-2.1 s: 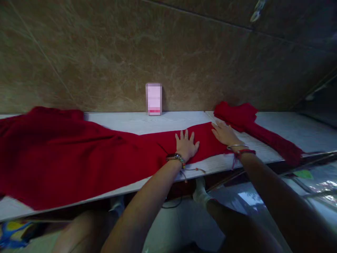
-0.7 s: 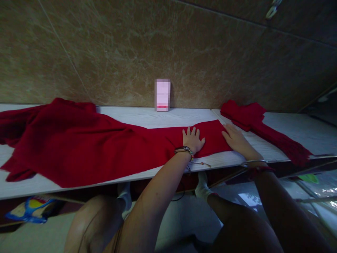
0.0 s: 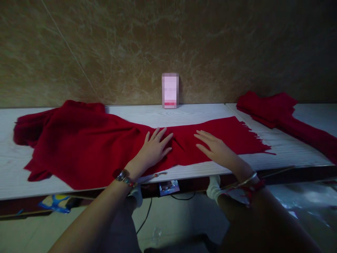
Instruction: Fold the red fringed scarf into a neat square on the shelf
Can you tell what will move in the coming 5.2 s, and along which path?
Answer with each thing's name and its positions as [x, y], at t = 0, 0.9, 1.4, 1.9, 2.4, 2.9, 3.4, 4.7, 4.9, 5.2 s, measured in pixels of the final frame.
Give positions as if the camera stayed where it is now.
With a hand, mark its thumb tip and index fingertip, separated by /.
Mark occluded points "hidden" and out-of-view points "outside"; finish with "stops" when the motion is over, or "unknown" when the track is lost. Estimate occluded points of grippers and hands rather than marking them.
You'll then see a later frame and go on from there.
red fringed scarf: [145, 142] [148, 149] [144, 150] [144, 150] [146, 152] [143, 148] [143, 145] [142, 145] [140, 143] [140, 147]
left hand: [169, 147]/[171, 134] [145, 135]/[150, 130] [136, 130]/[143, 128] [134, 146]/[143, 143] [144, 165]/[145, 157] [152, 161]/[157, 148] [151, 155]/[159, 152] [157, 165]/[155, 166] [163, 156]/[166, 155] [171, 162]/[173, 149]
right hand: [197, 144]/[191, 136] [189, 149]/[177, 139] [189, 148]/[180, 140] [186, 154]/[177, 153] [187, 157]/[178, 157] [186, 158]/[177, 157] [188, 155]/[178, 154] [187, 162]/[179, 162] stops

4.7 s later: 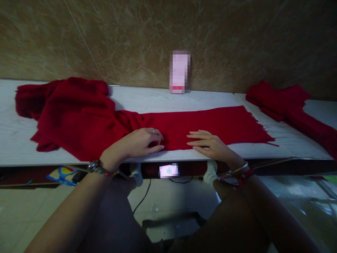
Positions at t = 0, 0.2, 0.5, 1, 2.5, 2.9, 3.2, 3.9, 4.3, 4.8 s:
left hand: [164, 146]/[161, 147] [170, 139]/[171, 138] [177, 145]/[179, 134] [169, 149]/[175, 146] unknown
right hand: [192, 146]/[184, 146] [192, 146]/[185, 146] [192, 147]/[186, 147] [195, 144]/[189, 147] [196, 139]/[191, 130] [196, 135]/[192, 126] [195, 139]/[190, 128] [194, 137]/[189, 127] [205, 137]/[197, 129] [202, 146]/[193, 144]

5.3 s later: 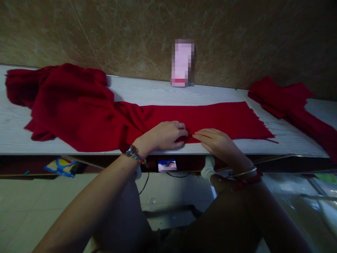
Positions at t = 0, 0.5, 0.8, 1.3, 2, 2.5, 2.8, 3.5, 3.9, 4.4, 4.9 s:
left hand: [183, 141]/[186, 137] [185, 142]/[186, 136] [179, 135]/[187, 134] [179, 134]/[181, 134] [176, 141]/[177, 143] [182, 132]/[182, 124] [182, 137]/[180, 123] unknown
right hand: [200, 139]/[192, 137] [202, 139]/[192, 136] [199, 138]/[193, 134] [203, 134]/[195, 134] [201, 138]/[194, 140] [200, 142]/[193, 144] [200, 142]/[194, 143] [196, 136]/[192, 124] [216, 128]/[212, 118] [212, 136]/[204, 132] [221, 139]/[207, 136]

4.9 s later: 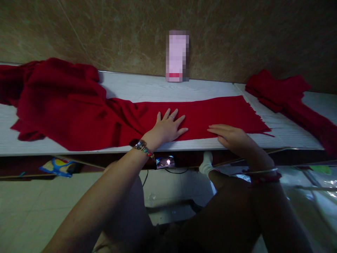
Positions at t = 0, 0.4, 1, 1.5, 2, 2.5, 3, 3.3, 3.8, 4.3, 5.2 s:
right hand: [218, 134]/[204, 131] [216, 134]/[205, 131] [221, 133]/[205, 130] [221, 130]/[211, 132] [221, 136]/[213, 140] [217, 128]/[209, 128] [213, 134]/[205, 136] [215, 131]/[208, 134] [211, 130]/[204, 126] [202, 130]/[197, 120] [176, 120]/[175, 109]

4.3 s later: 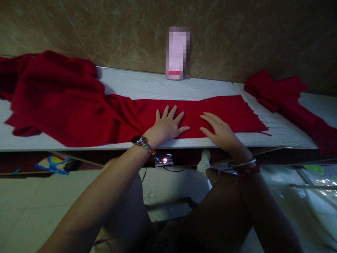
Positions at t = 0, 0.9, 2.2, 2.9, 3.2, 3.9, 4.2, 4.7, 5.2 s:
red fringed scarf: [136, 119] [137, 121] [138, 120] [140, 120] [137, 120] [140, 120] [138, 120] [150, 119] [169, 118]
left hand: [189, 126]/[183, 112] [172, 114]/[167, 106] [172, 113]/[168, 103] [178, 117]/[173, 108] unknown
right hand: [201, 128]/[197, 119] [175, 118]/[174, 106] [205, 108]/[204, 99] [239, 97]/[238, 94] [191, 118]/[187, 107] [236, 112]/[236, 103] [198, 118]/[196, 108] [218, 118]/[215, 110] [199, 119]/[193, 112]

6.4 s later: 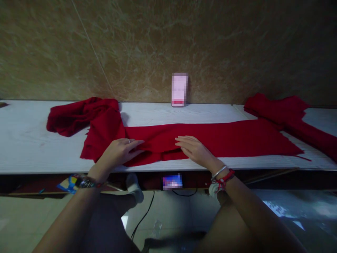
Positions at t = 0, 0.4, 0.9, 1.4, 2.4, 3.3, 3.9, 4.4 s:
left hand: [141, 146]/[143, 141] [141, 151]/[152, 147] [145, 159]/[150, 151] [143, 154]/[150, 155] [145, 150]/[151, 152] [155, 157]/[160, 158] [166, 157]/[167, 144] [177, 147]/[175, 135]
right hand: [181, 148]/[173, 147] [183, 150]/[172, 149] [183, 155]/[173, 153] [186, 154]/[174, 154] [184, 152]/[172, 151] [179, 164]/[172, 158] [195, 164]/[185, 158] [187, 148]/[185, 137]

